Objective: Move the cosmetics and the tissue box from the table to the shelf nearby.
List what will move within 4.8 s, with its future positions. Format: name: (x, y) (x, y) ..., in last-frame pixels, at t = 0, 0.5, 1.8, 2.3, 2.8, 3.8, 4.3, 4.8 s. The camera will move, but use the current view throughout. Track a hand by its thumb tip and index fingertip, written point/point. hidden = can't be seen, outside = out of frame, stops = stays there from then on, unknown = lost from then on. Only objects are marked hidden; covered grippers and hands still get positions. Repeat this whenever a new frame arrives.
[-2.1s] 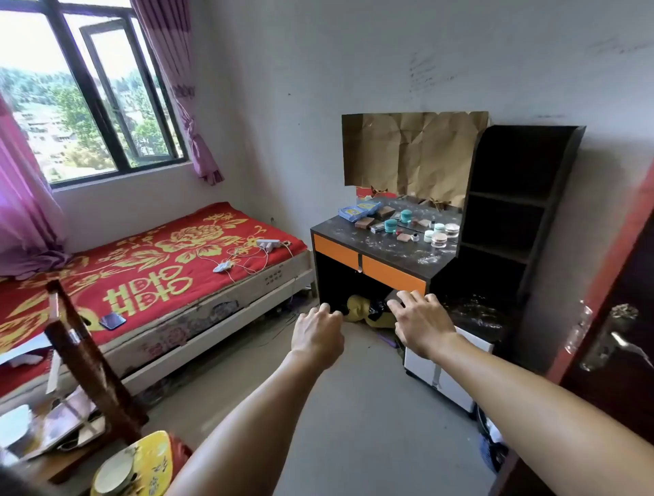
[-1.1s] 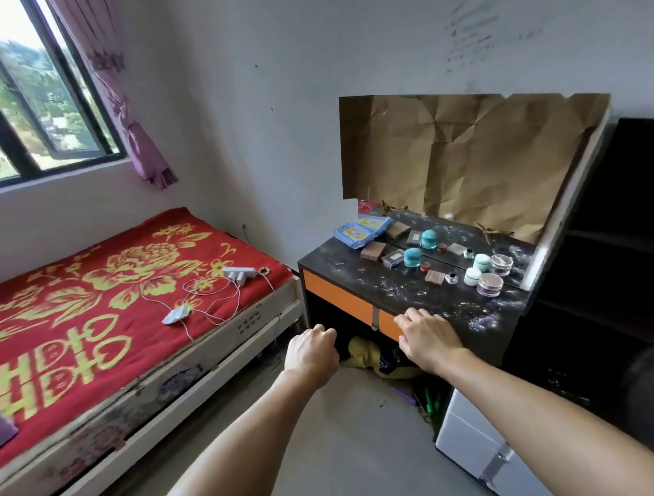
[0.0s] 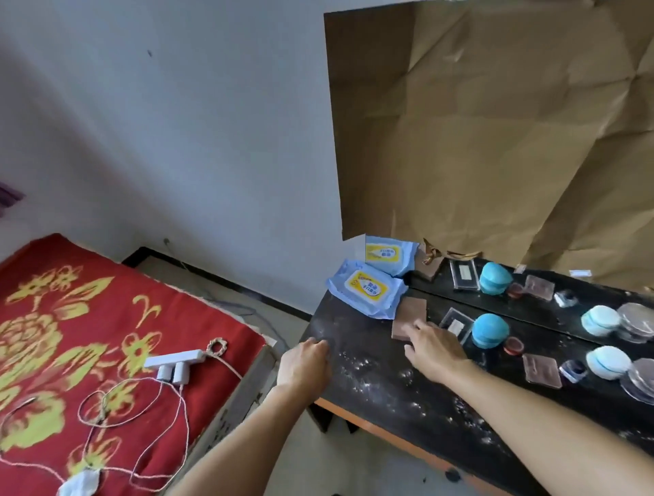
blue wet wipes pack: (367, 288) (367, 288) (338, 330) (343, 331) stops
pink rectangular makeup box: (409, 316) (409, 316) (409, 316) (409, 316) (407, 321) (465, 362) outside outside
black clear case with white label: (456, 326) (456, 326) (456, 326) (456, 326) (453, 326) (558, 400) outside outside
left hand: (326, 355)/(325, 359) (335, 295)/(333, 291) (318, 311)/(308, 315) (346, 301)/(344, 298) (403, 325)/(406, 291) (475, 339)/(475, 330) outside outside
right hand: (405, 342)/(404, 331) (393, 302)/(400, 287) (366, 316)/(370, 333) (399, 327)/(412, 320) (432, 331)/(465, 341) (567, 408)/(587, 422) outside unknown

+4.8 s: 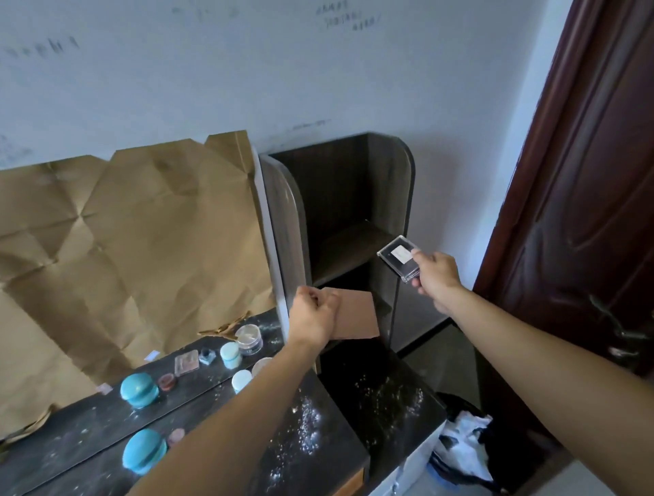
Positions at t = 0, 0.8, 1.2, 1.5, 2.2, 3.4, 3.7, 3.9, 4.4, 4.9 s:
pink rectangular makeup box: (350, 314) (346, 242) (351, 242) (355, 235) stops
black clear case with white label: (401, 257) (370, 231) stops
teal round jar: (144, 451) (144, 451) (144, 451) (144, 451) (144, 451) (147, 444) (151, 448) (139, 464) (199, 448) (309, 360)
small red pot: (176, 437) (176, 437) (176, 437) (176, 437) (176, 437) (175, 437) (177, 432) (180, 420) (268, 402) (351, 283)
left hand: (335, 287)/(324, 296) (328, 240)/(322, 236) (357, 249)/(335, 242) (365, 239)/(352, 241) (279, 380)/(275, 381) (141, 467)/(133, 428) (146, 463)/(144, 436) (144, 475)/(132, 448) (205, 465)/(193, 427) (310, 376)/(305, 342)
right hand: (416, 250)/(413, 263) (381, 246)/(379, 229) (387, 244)/(371, 233) (394, 238)/(376, 226) (331, 339)/(325, 332) (178, 443)/(173, 427) (179, 442)/(185, 427) (176, 431)/(190, 415) (263, 417)/(278, 403) (348, 296)/(360, 284)

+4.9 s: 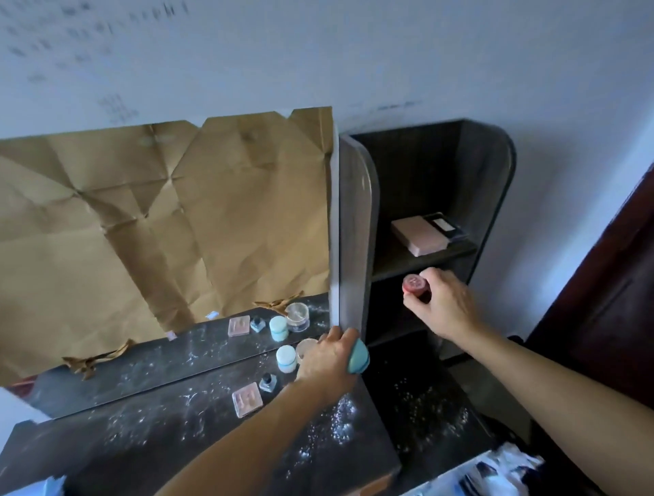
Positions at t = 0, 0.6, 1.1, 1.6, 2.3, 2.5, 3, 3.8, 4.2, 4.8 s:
teal round jar: (357, 356) (396, 339) (392, 337) (406, 320) (423, 290) stops
small red pot: (414, 285) (391, 239) (363, 237) stops
small square pink compact: (246, 399) (246, 399) (246, 399) (246, 399) (246, 399) (246, 399) (246, 399) (250, 393) (272, 391) (410, 312)
small dark glass bottle: (268, 381) (268, 381) (268, 381) (268, 381) (268, 381) (268, 381) (268, 381) (278, 389) (321, 386) (444, 356)
left hand: (355, 372)/(355, 336) (399, 353)/(388, 322) (395, 349)/(382, 321) (414, 332)/(398, 307) (424, 304)/(413, 282) (416, 325)/(412, 316) (275, 419)/(272, 412) (252, 411)/(249, 386) (273, 401)/(265, 378) (418, 327)/(400, 301)
right hand: (408, 298)/(424, 288) (389, 246)/(390, 235) (368, 241)/(364, 230) (467, 271)/(458, 267) (494, 360)/(489, 354) (463, 357)/(457, 352) (342, 383)/(336, 381) (279, 394)/(273, 383) (323, 392)/(315, 381) (445, 361)/(437, 345)

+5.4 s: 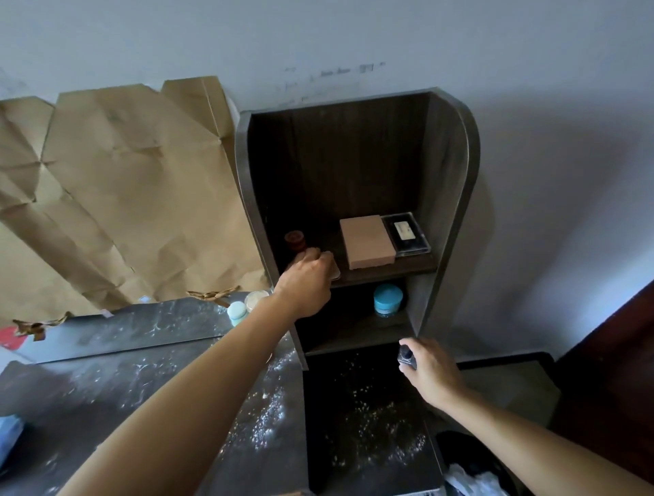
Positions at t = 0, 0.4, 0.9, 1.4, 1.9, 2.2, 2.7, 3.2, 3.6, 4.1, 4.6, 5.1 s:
small square pink compact: (330, 268) (315, 258) stops
small dark glass bottle: (406, 356) (388, 327) stops
small mint jar with white lid: (232, 347) (232, 347) (232, 347) (232, 347) (232, 347) (232, 347) (244, 370) (313, 378) (341, 333) (327, 313) stops
clear round powder jar: (255, 348) (255, 348) (255, 348) (255, 348) (253, 349) (256, 357) (284, 390) (377, 397) (408, 376) (376, 335) (352, 316) (356, 317)
left hand: (322, 281)/(328, 257) (328, 295)/(337, 277) (310, 375)/(315, 367) (224, 408)/(227, 395) (193, 380)/(196, 369) (222, 358)/(226, 333) (243, 381)/(245, 348) (319, 394)/(312, 362) (344, 347)/(334, 316) (329, 330)/(321, 301) (311, 377)/(311, 365) (225, 489)/(224, 482)
right hand: (404, 368)/(401, 347) (384, 334)/(387, 323) (389, 344)/(386, 321) (289, 392)/(286, 379) (242, 366)/(251, 327) (249, 367)/(255, 337) (274, 404)/(283, 369) (368, 421)/(371, 376) (400, 396)/(405, 353) (372, 350)/(373, 314) (346, 334)/(347, 299) (295, 409)/(290, 394)

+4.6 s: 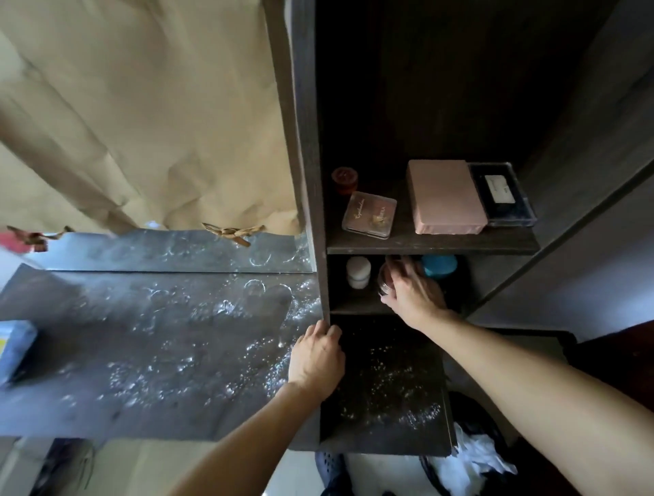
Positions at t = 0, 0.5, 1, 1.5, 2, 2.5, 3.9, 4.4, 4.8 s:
blue wet wipes pack: (13, 348) (13, 348) (13, 348) (13, 348) outside (22, 356) (302, 454) (463, 276) (442, 187)
left hand: (338, 343)/(338, 328) (236, 445)/(235, 436) outside outside outside outside (217, 433)/(250, 386) (373, 245)/(402, 182) (401, 192)/(396, 145)
right hand: (382, 299)/(389, 259) (319, 378)/(314, 360) (113, 432)/(115, 407) outside outside outside/(32, 312) outside/(353, 485) (529, 263)/(566, 233) (496, 135)/(505, 112)

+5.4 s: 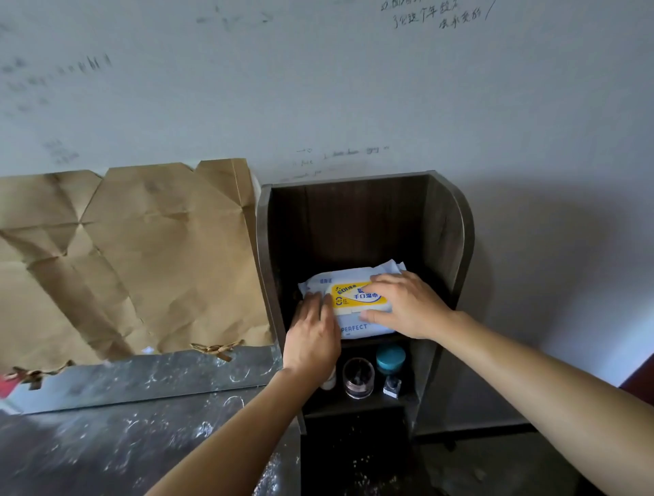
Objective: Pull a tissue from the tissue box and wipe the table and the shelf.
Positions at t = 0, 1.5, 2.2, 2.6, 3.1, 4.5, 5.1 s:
blue wet wipes pack: (356, 298) (361, 305) (352, 303) (361, 298) (366, 305) (358, 300) (349, 315)
white wet wipe: hidden hidden hidden (374, 255) (391, 265) (430, 367) (314, 430)
left hand: (332, 321)/(325, 309) (337, 293)/(334, 266) (330, 316)/(329, 318) (329, 293)/(315, 265) (332, 310)/(354, 287) (329, 331)/(340, 316) (284, 449)/(286, 403)
right hand: (361, 312)/(363, 287) (365, 292)/(362, 291) (361, 281)/(368, 289) (401, 219)/(386, 222) (456, 172)/(447, 179) (375, 294)/(387, 286) (313, 339)/(304, 336)

